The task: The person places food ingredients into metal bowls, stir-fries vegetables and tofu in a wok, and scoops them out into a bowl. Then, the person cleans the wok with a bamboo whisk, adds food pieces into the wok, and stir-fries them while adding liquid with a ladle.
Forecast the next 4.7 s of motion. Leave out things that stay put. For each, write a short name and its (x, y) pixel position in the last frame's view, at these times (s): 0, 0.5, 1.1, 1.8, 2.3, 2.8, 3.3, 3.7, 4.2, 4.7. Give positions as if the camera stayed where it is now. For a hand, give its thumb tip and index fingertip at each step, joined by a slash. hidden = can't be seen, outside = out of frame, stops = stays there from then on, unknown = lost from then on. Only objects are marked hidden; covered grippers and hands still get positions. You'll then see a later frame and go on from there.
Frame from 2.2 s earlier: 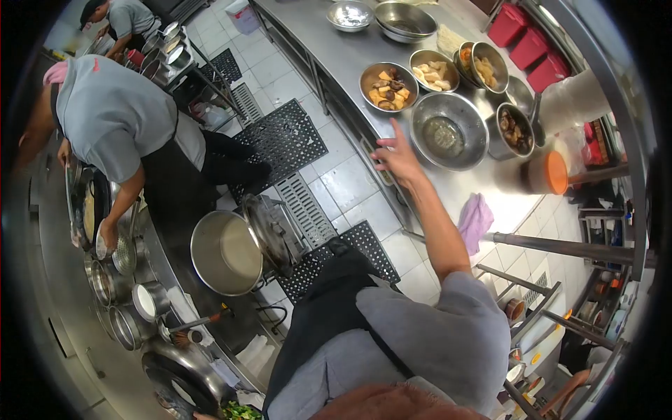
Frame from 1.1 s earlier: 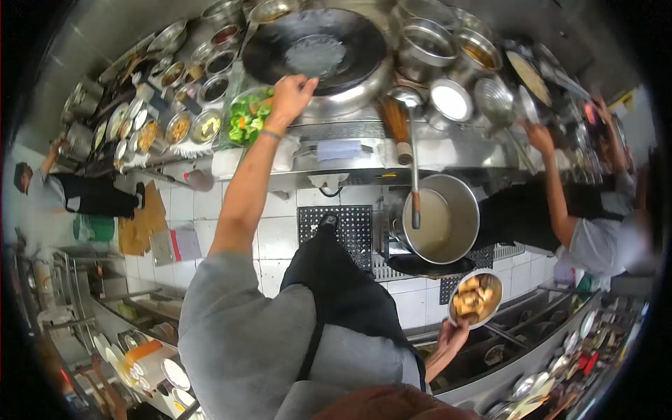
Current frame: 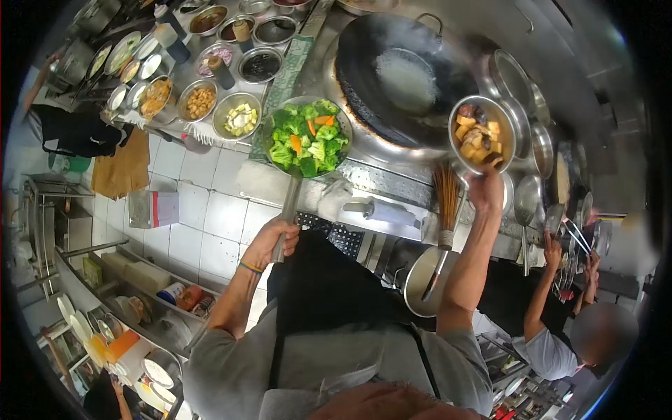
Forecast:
small metal bowl: (482, 134) (500, 127) (477, 78) (503, 133) (478, 358) (421, 417) outside outside hidden hidden
perforated metal strainer: (307, 138) (349, 61) (357, 9) (311, 141) stops
black wok: (407, 81) (407, 81) (407, 81) (407, 81) (429, 96) (429, 104) (429, 102) (424, 105) (409, 92) (418, 132)
long metal ladle: (443, 252) (443, 252) (443, 252) (443, 252) (443, 252) (443, 252) (443, 252) (443, 252) (467, 243) (454, 206)
left hand: (294, 226)/(295, 225) (321, 186)/(317, 178) (337, 128)/(328, 108) (276, 230)/(276, 231) (442, 150)/(430, 133) (447, 137)/(422, 131) (438, 145)/(425, 130) (428, 168)/(414, 158) (426, 147)/(409, 145) (431, 164)/(414, 161)
right hand: (482, 163)/(479, 153) (497, 152)/(493, 143) (482, 106)/(503, 84) (502, 161)/(527, 149) (461, 363)/(462, 363) (409, 418)/(408, 416) (429, 396)/(428, 392) (423, 318)/(435, 308) (445, 263)/(452, 259) (471, 250)/(476, 226)

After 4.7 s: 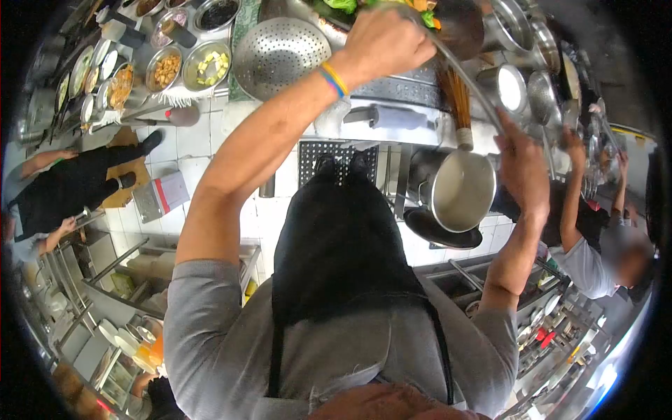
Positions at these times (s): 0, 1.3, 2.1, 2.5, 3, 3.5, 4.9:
black wok: (404, 19) (384, 13) outside outside outside outside outside
long metal ladle: (469, 86) (450, 35) (458, 49) (483, 44) (463, 18) outside (498, 72)
white cloth: (332, 120) (332, 120) (332, 120) (332, 120) (335, 109) (341, 106) (381, 26)
left hand: (428, 39)/(408, 42) (405, 82)/(385, 88) (432, 39)/(414, 47) (420, 33)/(406, 35) (342, 131)/(319, 111) (347, 121)/(328, 103) (384, 7)/(388, 13)
right hand: (500, 137)/(500, 109) (485, 101)/(486, 77) (501, 109)/(499, 86) (494, 119)/(500, 102) (468, 48)/(470, 37) (498, 20)/(487, 0) (522, 127)/(522, 94)

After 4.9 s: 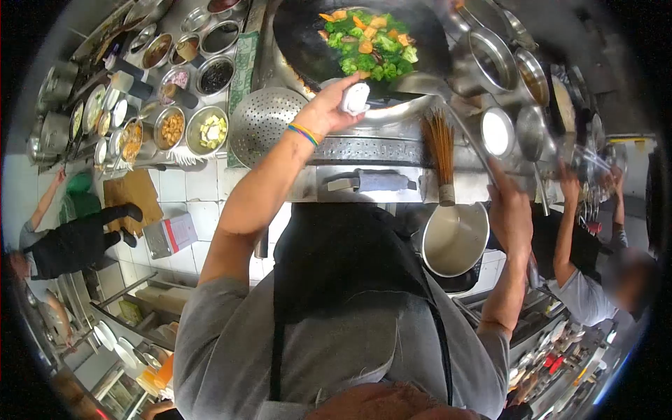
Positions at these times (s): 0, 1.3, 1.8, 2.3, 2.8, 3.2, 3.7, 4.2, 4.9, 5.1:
black wok: (362, 44) (375, 53) (395, 70) (438, 142) (457, 286) (444, 349) (443, 333) (447, 321) (429, 314) (404, 308)
long metal ladle: (466, 134) (469, 82) (461, 128) (490, 234) (433, 386) outside (389, 415) (389, 419) (379, 348) (357, 334)
white cloth: (355, 98) (366, 122) (372, 152) (364, 235) (353, 297) (370, 315) (382, 287) (381, 280) (352, 272) (350, 264)
left hand: (357, 77)/(361, 83) (365, 103)/(368, 115) (368, 132)/(372, 138) (364, 210)/(364, 220) (362, 282)/(356, 288) (380, 310)/(373, 313) (391, 288)/(386, 291) (395, 280)/(392, 284) (356, 277)/(354, 275) (357, 269)/(352, 269)
right hand: (491, 188)/(490, 155) (466, 91)/(465, 101) (455, 113)/(445, 118) (492, 217)/(480, 216) (444, 377)/(438, 383) outside (386, 413)/(389, 417) (369, 410)/(380, 415) (375, 348)/(376, 345) (364, 335)/(356, 338)

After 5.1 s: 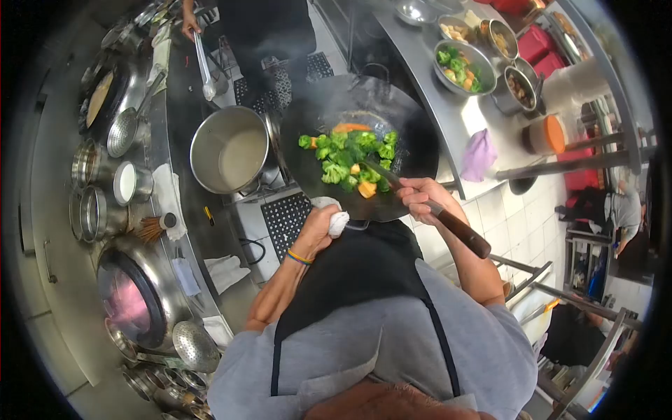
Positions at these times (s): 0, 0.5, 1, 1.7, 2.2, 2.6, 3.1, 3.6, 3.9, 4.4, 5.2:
black wok: (359, 148) (374, 126) (373, 115) (358, 130) (355, 146) (357, 145) (366, 127) (349, 138) (340, 119) (349, 168) (365, 136)
long metal ladle: (404, 187) (461, 154) (498, 109) (453, 157) (392, 194) (433, 170) (494, 103) (449, 154) (425, 139) (372, 194) (504, 111)
white cloth: (335, 218) (340, 208) (342, 194) (337, 202) (333, 216) (333, 219) (336, 200) (326, 200) (343, 223) (333, 220) (338, 204)
left hand: (339, 209)/(341, 214) (343, 196)/(347, 201) (345, 182)/(349, 186) (336, 188)/(341, 196) (336, 203)/(339, 211) (336, 206)/(339, 212) (338, 187)/(343, 194) (324, 185)/(331, 197) (346, 212)/(347, 213) (334, 206)/(337, 212) (341, 192)/(343, 201)
right hand: (403, 179)/(408, 186) (473, 157)/(459, 155) (494, 114)/(495, 107) (458, 173)/(453, 168) (389, 189)/(393, 196) (443, 175)/(434, 175) (491, 114)/(494, 109) (457, 164)/(452, 151) (424, 158)/(427, 138) (377, 191)/(385, 197) (497, 119)/(507, 107)

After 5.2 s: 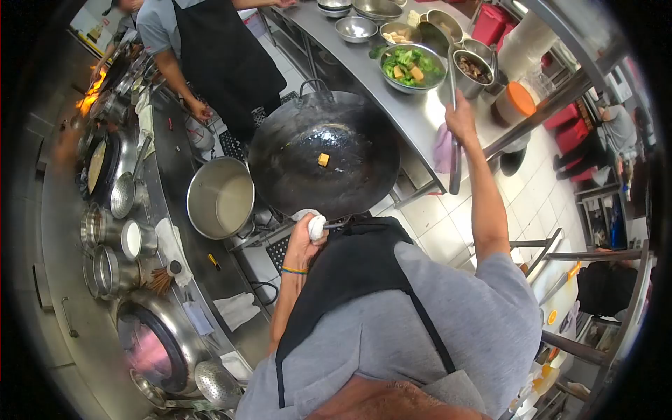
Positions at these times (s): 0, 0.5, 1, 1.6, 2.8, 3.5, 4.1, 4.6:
black wok: (323, 156) (321, 130) (325, 120) (319, 163) (318, 158) (277, 168) (202, 255) (158, 308)
long metal ladle: (454, 92) (420, 105) (376, 71) (356, 160) (458, 82) (352, 144) (316, 107) (125, 201)
white cloth: (314, 225) (320, 177) (329, 176) (322, 215) (310, 228) (302, 256) (278, 274) (203, 285)
left hand: (314, 213)/(317, 221) (317, 168)/(323, 173) (325, 165)/(330, 170) (319, 204)/(325, 210) (309, 219)/(314, 222) (291, 247)/(299, 248) (265, 276)/(271, 271) (193, 294)/(195, 287)
right hand: (449, 103)/(456, 87) (419, 124)/(426, 109) (382, 87)/(383, 71) (360, 168)/(357, 164) (452, 101)/(459, 88) (394, 161)/(390, 156) (352, 133)/(347, 130) (208, 186)/(196, 184)

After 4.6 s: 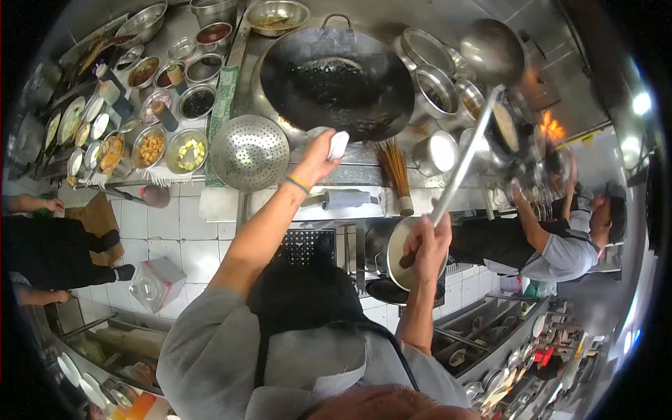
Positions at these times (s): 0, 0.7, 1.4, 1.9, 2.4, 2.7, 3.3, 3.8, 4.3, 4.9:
black wok: (337, 85) (341, 75) (328, 76) (320, 79) (322, 77) (333, 81) (331, 86) (330, 98) stops
long metal ladle: (468, 152) (452, 65) (442, 49) (362, 97) (422, 182) (416, 180) (394, 168) stops
white cloth: (336, 144) (337, 130) (341, 127) (333, 124) (331, 123) (327, 125) (333, 125) (342, 128) stops
bamboo whisk: (395, 174) (395, 174) (395, 174) (395, 174) (395, 174) (395, 174) (409, 135) (330, 81) (336, 87) (340, 78)
left hand: (333, 129)/(338, 135) (334, 115)/(340, 121) (337, 114)/(343, 119) (329, 112)/(336, 119) (326, 110)/(332, 116) (321, 110)/(331, 117) (328, 113)/(334, 117) (336, 116)/(344, 120) stops
right hand: (427, 216)/(432, 200) (447, 74)/(446, 75) (480, 65)/(460, 64) (417, 134)/(407, 135) (417, 239)/(422, 229) (420, 226)/(425, 218) (434, 180)/(429, 176) (329, 88)/(334, 74) (335, 83)/(345, 74) (344, 80)/(350, 69)

